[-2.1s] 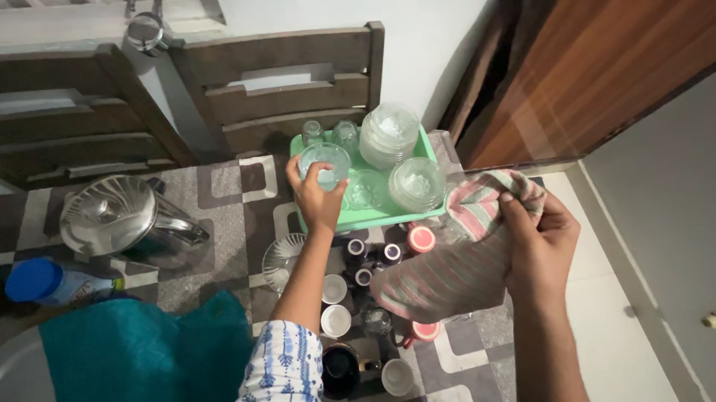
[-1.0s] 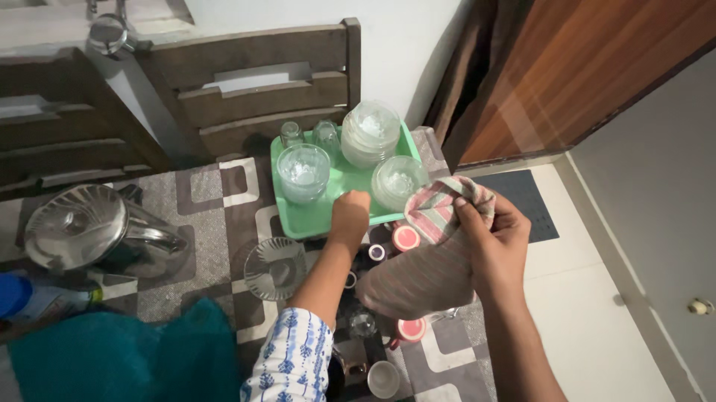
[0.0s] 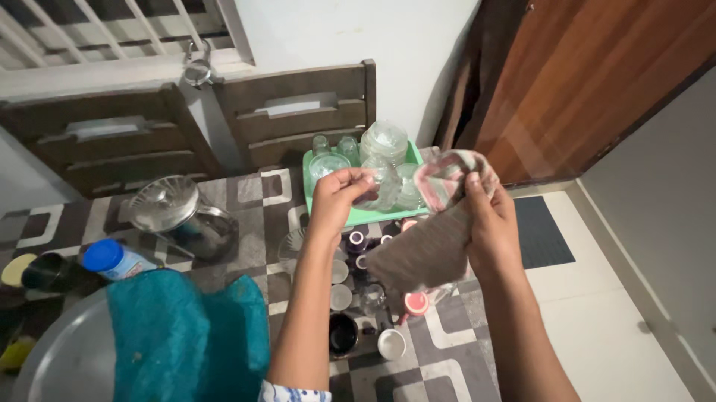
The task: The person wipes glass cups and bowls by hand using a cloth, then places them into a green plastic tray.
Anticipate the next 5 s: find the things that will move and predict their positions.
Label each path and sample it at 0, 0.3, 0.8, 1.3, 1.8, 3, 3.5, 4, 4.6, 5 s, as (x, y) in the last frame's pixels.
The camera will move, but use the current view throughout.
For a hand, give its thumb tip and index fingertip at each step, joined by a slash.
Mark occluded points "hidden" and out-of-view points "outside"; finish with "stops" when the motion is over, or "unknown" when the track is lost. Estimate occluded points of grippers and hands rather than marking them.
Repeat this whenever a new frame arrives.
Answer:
pink and green striped cloth: (434, 226) (453, 200) (422, 201) (396, 151) (404, 218) (373, 167) (373, 155) (398, 213) (404, 172) (402, 209)
patterned clear glass bowl: (377, 184) (381, 174) (399, 169) (385, 145) (389, 142) (364, 147) (361, 147) (379, 153) (389, 150) (382, 152)
left hand: (367, 180)/(373, 176) (368, 172)/(377, 167) (389, 175)/(399, 165) (392, 166)/(396, 148) (372, 156)/(379, 147) (349, 162)/(357, 163) (339, 156)/(350, 158) (346, 152)/(355, 158) (368, 153)/(384, 151) (351, 152)/(362, 155)
right hand: (474, 177)/(461, 167) (496, 172)/(485, 134) (423, 170)/(438, 132) (402, 160)/(389, 133) (433, 144)/(420, 128) (373, 165)/(366, 133) (381, 182)/(377, 161) (433, 147)/(429, 133) (414, 167)/(414, 146) (407, 161)/(405, 125)

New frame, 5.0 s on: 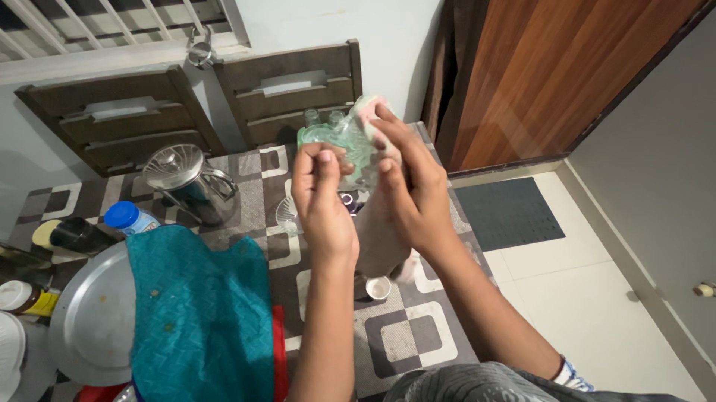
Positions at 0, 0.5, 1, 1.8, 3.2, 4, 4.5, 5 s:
pink and green striped cloth: (380, 207) (389, 208) (375, 169) (374, 208) (387, 194) (370, 188) (366, 156) (369, 158)
patterned clear glass bowl: (356, 150) (360, 144) (360, 143) (361, 137) (369, 128) (353, 119) (353, 111) (355, 109)
left hand: (326, 151)/(338, 154) (329, 150)/(338, 146) (357, 158)/(364, 141) (353, 152)/(362, 134) (367, 138)/(370, 122) (353, 127)/(363, 119) (348, 121)/(355, 105) (352, 121)/(362, 107)
right hand: (381, 158)/(378, 122) (396, 149)/(392, 124) (366, 164)/(349, 130) (385, 117)/(367, 90) (384, 114)/(364, 93) (369, 110)/(351, 88) (355, 125)/(343, 97) (359, 120)/(347, 93)

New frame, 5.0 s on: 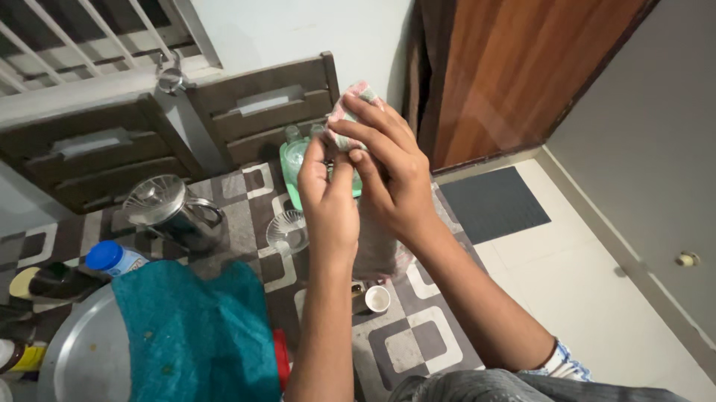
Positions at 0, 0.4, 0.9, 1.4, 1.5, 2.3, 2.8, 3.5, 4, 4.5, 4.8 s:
pink and green striped cloth: (369, 184) (374, 214) (374, 207) (365, 153) (368, 159) (395, 216) (394, 216) (390, 217) (365, 156) (392, 230) (395, 218)
patterned clear glass bowl: (349, 134) (349, 139) (353, 138) (353, 137) (355, 136) (367, 148) (366, 147) (367, 149) (360, 149) (371, 149) (370, 154)
left hand: (347, 147)/(356, 132) (342, 143)/(351, 143) (340, 148)/(349, 141) (351, 146)/(355, 125) (352, 148)/(359, 128) (353, 158)/(362, 150) (355, 157)/(363, 148) (350, 161)/(361, 159) (353, 173)/(353, 148) (357, 167)/(366, 164) (374, 165)/(382, 154)
right hand: (355, 147)/(341, 121) (374, 119)/(349, 100) (380, 112)/(355, 94) (361, 149)/(344, 123) (364, 145)/(349, 120) (388, 136)/(363, 113) (383, 141)/(362, 117) (395, 128)/(368, 108) (363, 174)/(345, 145) (404, 119)/(369, 108) (397, 130)/(369, 115)

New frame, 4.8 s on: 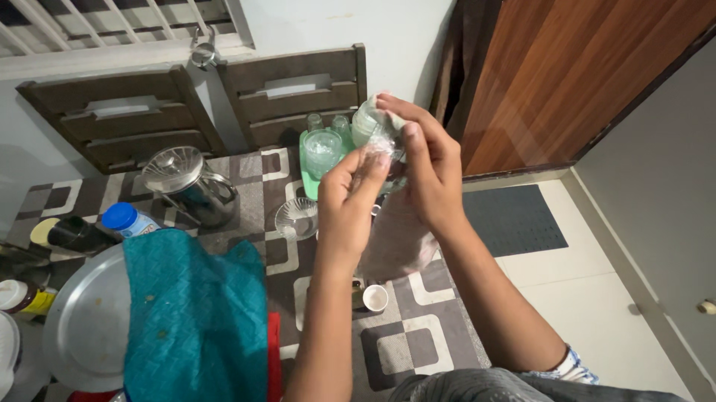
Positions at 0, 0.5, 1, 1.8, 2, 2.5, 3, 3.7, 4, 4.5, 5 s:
pink and green striped cloth: (397, 212) (386, 189) (396, 228) (391, 226) (400, 226) (367, 158) (395, 246) (398, 195) (399, 229) (399, 212) (377, 215)
patterned clear glass bowl: (381, 145) (378, 140) (388, 136) (345, 123) (334, 126) (357, 141) (380, 144) (357, 153) (355, 144) (366, 160) (361, 145)
left hand: (384, 156)/(394, 147) (372, 152)/(385, 135) (388, 162)/(396, 146) (364, 148)/(359, 128) (337, 145)/(340, 129) (360, 163)/(368, 141) (366, 158)/(385, 147) (303, 158)/(336, 127) (321, 153)/(330, 128) (337, 152)/(357, 135) (316, 132)/(341, 119)
right hand: (411, 123)/(385, 105) (385, 159)/(369, 129) (429, 112)/(391, 95) (383, 170)/(385, 127) (393, 164)/(378, 133) (372, 172)/(350, 138) (411, 119)/(387, 121) (404, 163)/(400, 155) (390, 182)/(389, 173) (395, 148)/(394, 129) (344, 208)/(344, 152)

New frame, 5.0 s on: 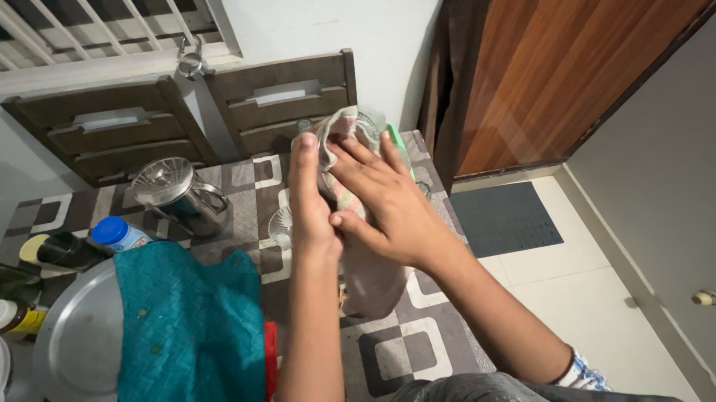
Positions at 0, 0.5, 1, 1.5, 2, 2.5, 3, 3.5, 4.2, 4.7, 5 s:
pink and green striped cloth: (367, 223) (378, 239) (374, 219) (378, 227) (382, 228) (374, 245) (395, 250) (392, 256) (390, 257) (392, 249) (377, 258)
patterned clear glass bowl: (349, 154) (343, 164) (355, 157) (361, 158) (359, 160) (358, 150) (358, 142) (364, 136) (364, 174) (369, 167) (363, 173)
left hand: (302, 143)/(328, 128) (334, 153)/(331, 138) (322, 155)/(325, 130) (352, 178)/(340, 138) (359, 196)/(334, 146) (350, 165)/(340, 123) (342, 149)/(341, 109) (331, 138)/(344, 105) (319, 170)/(343, 147) (325, 172)/(343, 153) (330, 174)/(340, 151)
right hand: (333, 217)/(331, 162) (355, 228)/(336, 190) (367, 218)/(359, 192) (377, 217)/(371, 188) (384, 221)/(373, 190) (356, 222)/(345, 169) (370, 237)/(341, 172) (364, 233)/(339, 160) (398, 214)/(384, 169) (358, 232)/(349, 194) (354, 236)/(342, 183)

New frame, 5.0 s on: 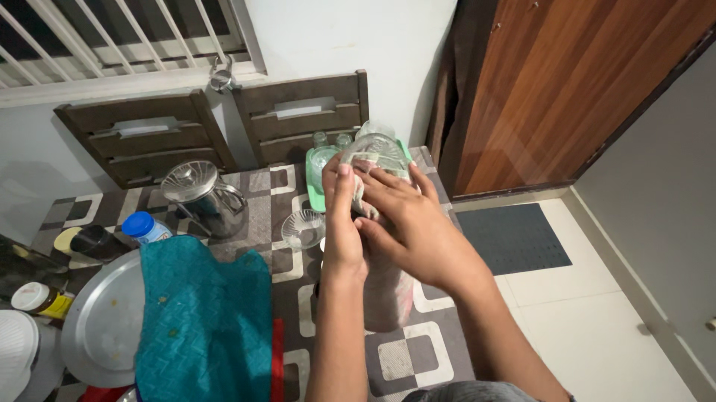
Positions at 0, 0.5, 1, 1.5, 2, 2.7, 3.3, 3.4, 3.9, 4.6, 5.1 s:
pink and green striped cloth: (380, 246) (386, 248) (387, 203) (390, 221) (386, 233) (366, 162) (389, 251) (389, 246) (382, 239) (371, 239) (382, 241)
patterned clear glass bowl: (371, 172) (365, 180) (364, 170) (367, 149) (362, 154) (368, 162) (368, 151) (368, 149) (362, 153) (353, 163) (351, 155)
left hand: (343, 171)/(352, 153) (322, 177)/(337, 158) (325, 163)/(341, 139) (336, 148)/(343, 123) (327, 148)/(334, 116) (319, 153)/(347, 125) (344, 154)/(344, 124) (340, 151)/(345, 122) (330, 149)/(338, 124) (318, 159)/(328, 137) (331, 162)/(328, 129)
right hand: (361, 224)/(352, 179) (385, 237)/(375, 212) (399, 159)/(401, 134) (352, 206)/(351, 159) (401, 214)/(382, 195) (366, 186)/(348, 140) (364, 183)/(354, 156) (364, 191)/(353, 158) (353, 212)/(350, 178) (354, 224)/(344, 186) (356, 212)/(350, 184)

